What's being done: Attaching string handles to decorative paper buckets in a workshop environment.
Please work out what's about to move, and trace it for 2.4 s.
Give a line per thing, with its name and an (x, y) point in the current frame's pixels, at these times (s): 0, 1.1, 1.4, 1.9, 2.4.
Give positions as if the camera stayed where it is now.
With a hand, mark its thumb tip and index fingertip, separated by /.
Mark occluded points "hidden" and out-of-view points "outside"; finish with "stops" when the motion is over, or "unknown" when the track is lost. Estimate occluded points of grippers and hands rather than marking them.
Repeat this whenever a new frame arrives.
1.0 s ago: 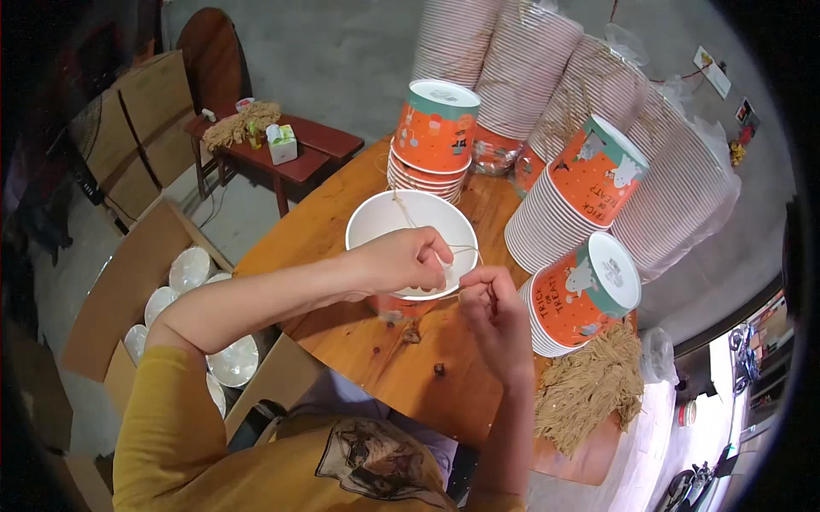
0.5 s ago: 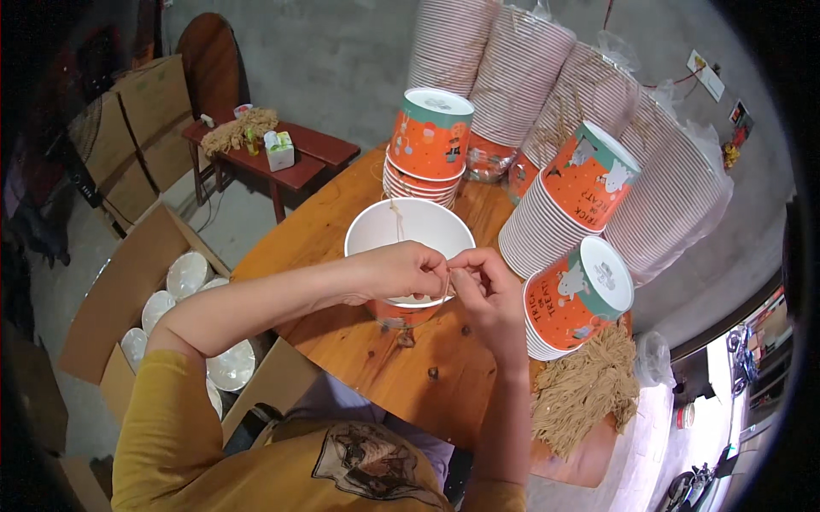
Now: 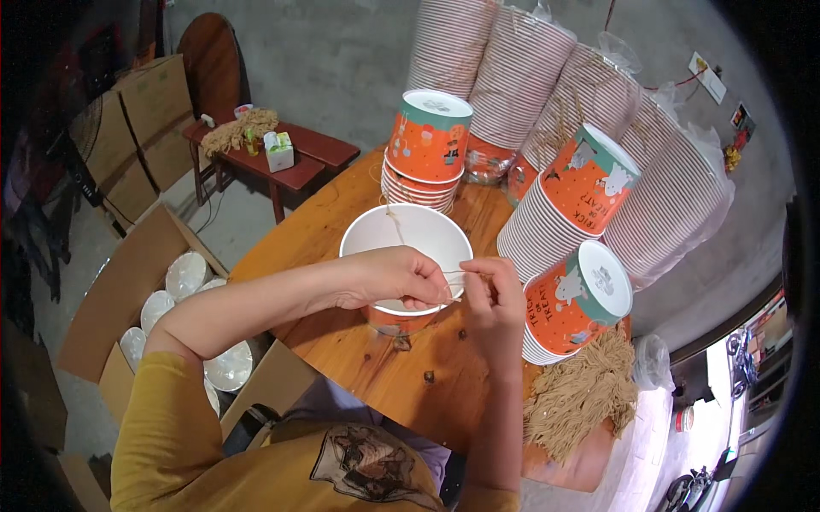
tan twine string handle: (452, 275) (457, 288) (445, 292) (457, 286) (456, 279)
left hand: (443, 301)/(441, 305) (438, 297)/(446, 290) (441, 294)/(451, 283) (446, 293)/(462, 280) (435, 302)/(433, 298)
right hand: (465, 281)/(469, 271) (449, 309)/(448, 302) stops

